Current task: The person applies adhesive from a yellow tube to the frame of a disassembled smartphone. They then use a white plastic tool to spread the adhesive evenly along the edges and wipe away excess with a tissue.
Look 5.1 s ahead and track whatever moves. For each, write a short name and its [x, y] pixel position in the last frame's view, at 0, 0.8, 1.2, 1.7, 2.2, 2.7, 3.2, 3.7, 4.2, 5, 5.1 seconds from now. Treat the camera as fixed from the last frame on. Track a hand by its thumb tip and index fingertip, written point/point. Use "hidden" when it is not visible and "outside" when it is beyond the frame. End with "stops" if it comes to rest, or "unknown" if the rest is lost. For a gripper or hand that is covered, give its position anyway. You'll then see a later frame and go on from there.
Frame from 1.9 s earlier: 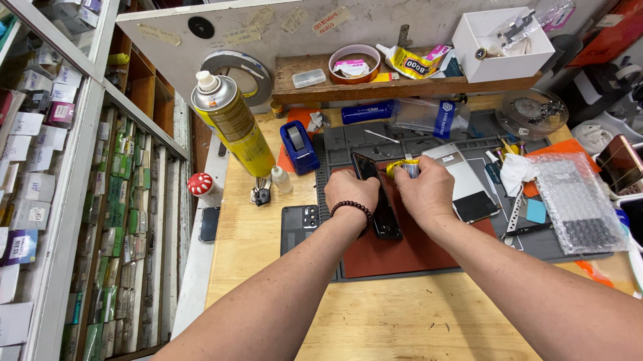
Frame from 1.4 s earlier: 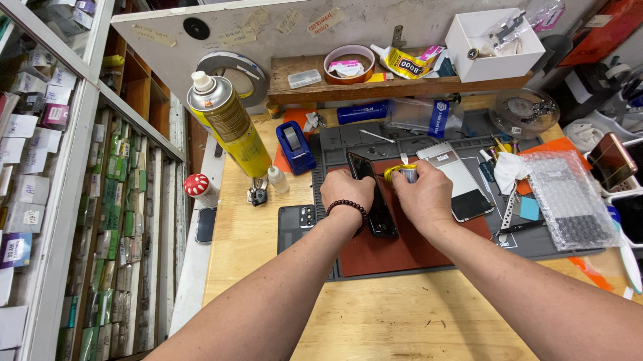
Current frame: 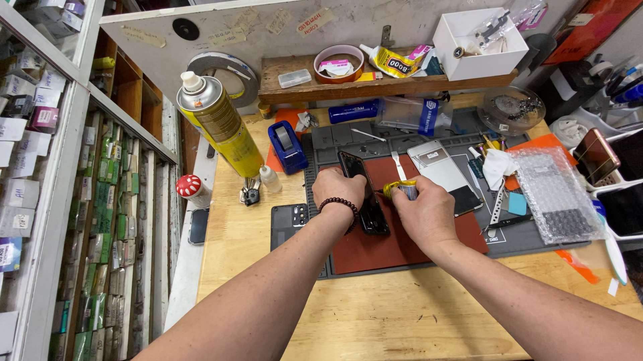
black disassembled smartphone frame: [366, 197] [366, 195] [363, 189] [351, 166] [351, 165] [351, 166] [336, 164] [330, 168] stops
rolled yellow adhesive tube: [400, 189] [406, 203] [405, 194] [391, 169] [397, 178] [403, 187] [419, 170] [390, 159] [383, 160] stops
left hand: [359, 180]/[353, 189] [359, 179]/[351, 188] [355, 172]/[350, 177] [339, 155]/[336, 163] [340, 154]/[336, 162] [340, 154]/[336, 163] [328, 156]/[320, 158] [328, 169]/[318, 174] [330, 168]/[328, 189] stops
right hand: [395, 190]/[404, 193] [402, 205]/[410, 211] [401, 194]/[411, 199] [386, 170]/[396, 174] [392, 179]/[402, 181] [399, 187]/[409, 192] [414, 169]/[414, 169] [381, 160]/[389, 167] [376, 161]/[381, 166] stops

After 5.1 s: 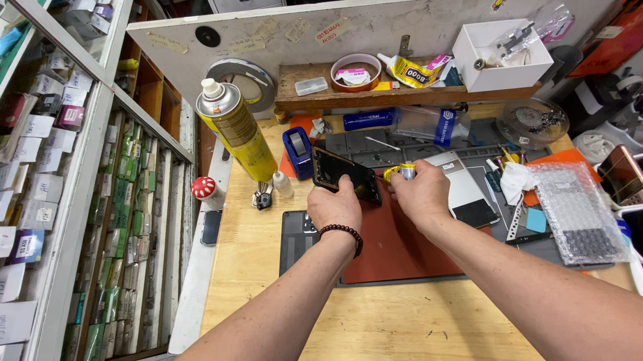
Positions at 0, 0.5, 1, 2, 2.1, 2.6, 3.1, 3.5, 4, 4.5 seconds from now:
black disassembled smartphone frame: [348, 172] [348, 174] [348, 175] [349, 176] [348, 177] [356, 208] [374, 203] [356, 213] [361, 211] [379, 210]
rolled yellow adhesive tube: [400, 171] [402, 179] [404, 186] [410, 199] [413, 200] [438, 192] [430, 193] [410, 196] [408, 190] [407, 161]
left hand: [347, 176]/[343, 195] [348, 178]/[343, 193] [348, 178]/[342, 200] [349, 179]/[346, 201] [347, 181]/[348, 198] [354, 212]/[372, 223] [376, 198]/[373, 196] [358, 197]/[346, 195] [361, 206]/[350, 198] [373, 201]/[359, 197]
right hand: [393, 174]/[397, 177] [396, 182]/[399, 183] [398, 188]/[402, 191] [404, 203]/[407, 204] [405, 200]/[404, 199] [438, 188]/[435, 187] [436, 186]/[433, 184] [413, 188]/[409, 189] [411, 184]/[408, 181] [401, 166]/[406, 170]

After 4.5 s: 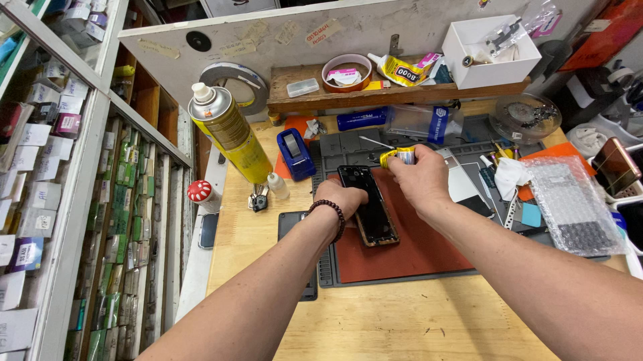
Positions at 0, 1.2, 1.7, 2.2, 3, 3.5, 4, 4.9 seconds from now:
black disassembled smartphone frame: [371, 207] [374, 206] [372, 206] [371, 206] [363, 189] stops
rolled yellow adhesive tube: [397, 156] [390, 160] [393, 168] [396, 176] [394, 172] [396, 177] [408, 190] [415, 197]
left hand: [364, 198]/[351, 194] [369, 194]/[357, 193] [368, 194]/[356, 194] [366, 194]/[354, 192] [358, 179]/[346, 174] stops
right hand: [391, 162]/[396, 166] [385, 164]/[395, 168] [387, 171]/[400, 174] [390, 177]/[404, 179] [388, 174]/[401, 179] [391, 178]/[404, 179] [404, 194]/[418, 201] [413, 201]/[423, 197]

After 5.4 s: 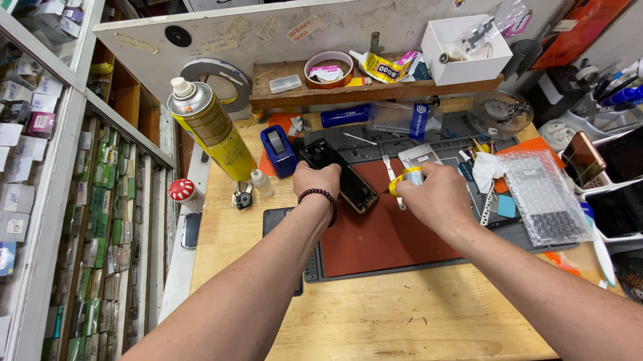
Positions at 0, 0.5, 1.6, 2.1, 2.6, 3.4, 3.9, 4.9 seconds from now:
black disassembled smartphone frame: [343, 175] [320, 170] [319, 167] [318, 168] [318, 169] [347, 183] [339, 196] [336, 195]
rolled yellow adhesive tube: [406, 178] [386, 168] [380, 172] [380, 176] [392, 176] [430, 170] [381, 177] [369, 174]
left hand: [335, 171]/[321, 170] [323, 175]/[311, 172] [322, 176]/[313, 175] [322, 174]/[312, 172] [319, 175]/[309, 175] [338, 179]/[338, 179] [338, 189]/[328, 188] [335, 185]/[331, 188]
right hand: [399, 186]/[415, 187] [381, 170]/[387, 178] [375, 176]/[386, 179] [375, 178]/[388, 182] [385, 180]/[389, 187] [425, 168]/[425, 166] [374, 181]/[382, 181] [365, 178]/[375, 178]

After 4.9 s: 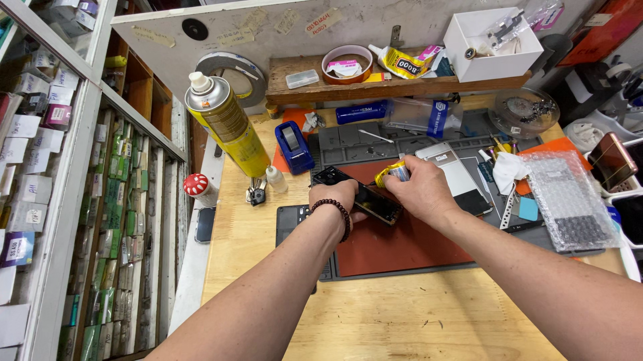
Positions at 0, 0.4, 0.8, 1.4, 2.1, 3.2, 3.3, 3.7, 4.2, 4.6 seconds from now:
black disassembled smartphone frame: [361, 196] [362, 196] [361, 196] [359, 195] [367, 210] [364, 183] stops
rolled yellow adhesive tube: [391, 173] [402, 177] [410, 181] [437, 171] [432, 174] [325, 177] [320, 179] [315, 192] [369, 183] [437, 186]
left hand: [356, 184]/[350, 187] [356, 185]/[352, 187] [358, 185]/[350, 188] [357, 186]/[350, 185] [373, 195]/[355, 181] [318, 171]/[333, 177] [313, 169]/[325, 175] [317, 193]/[322, 194] [372, 181]/[378, 176] [443, 184]/[446, 179]
right hand: [387, 177]/[396, 177] [395, 181]/[404, 177] [404, 186]/[416, 188] [429, 171]/[427, 172] [444, 170]/[436, 173] [349, 170]/[345, 185] [372, 168]/[371, 169] [477, 173]/[476, 173] [487, 161]/[486, 151] [495, 151]/[495, 144]

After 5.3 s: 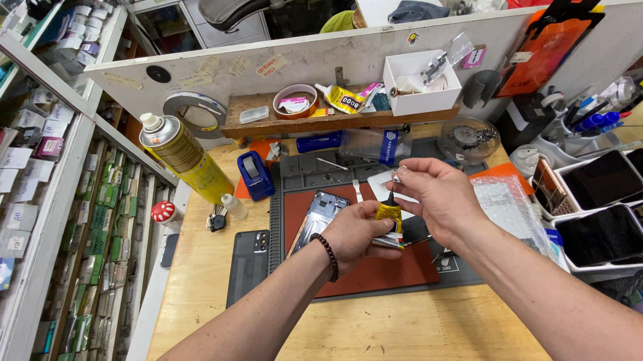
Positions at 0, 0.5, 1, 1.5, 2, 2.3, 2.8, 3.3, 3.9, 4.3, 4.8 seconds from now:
rolled yellow adhesive tube: [389, 221] [376, 220] [360, 220] [346, 224] [342, 220] [345, 218] [348, 213] stops
small clear tube cap: [395, 178] [381, 181] [368, 178] [352, 188] [347, 186] [357, 179] [361, 174] [363, 178] [356, 180] [360, 182] [363, 177]
left hand: [393, 221]/[397, 215] [377, 221]/[382, 213] [363, 220]/[370, 214] [346, 226]/[355, 220] [342, 221]/[352, 214] [346, 219]/[356, 215] [349, 216]/[360, 208] stops
right hand: [402, 171]/[401, 165] [387, 172]/[386, 168] [374, 172]/[374, 168] [354, 179]/[356, 174] [351, 173]/[356, 168] [361, 172]/[365, 167] [367, 165]/[373, 162] [369, 170]/[373, 167] [359, 171]/[362, 166] [365, 171]/[369, 168] [367, 169]/[369, 165]

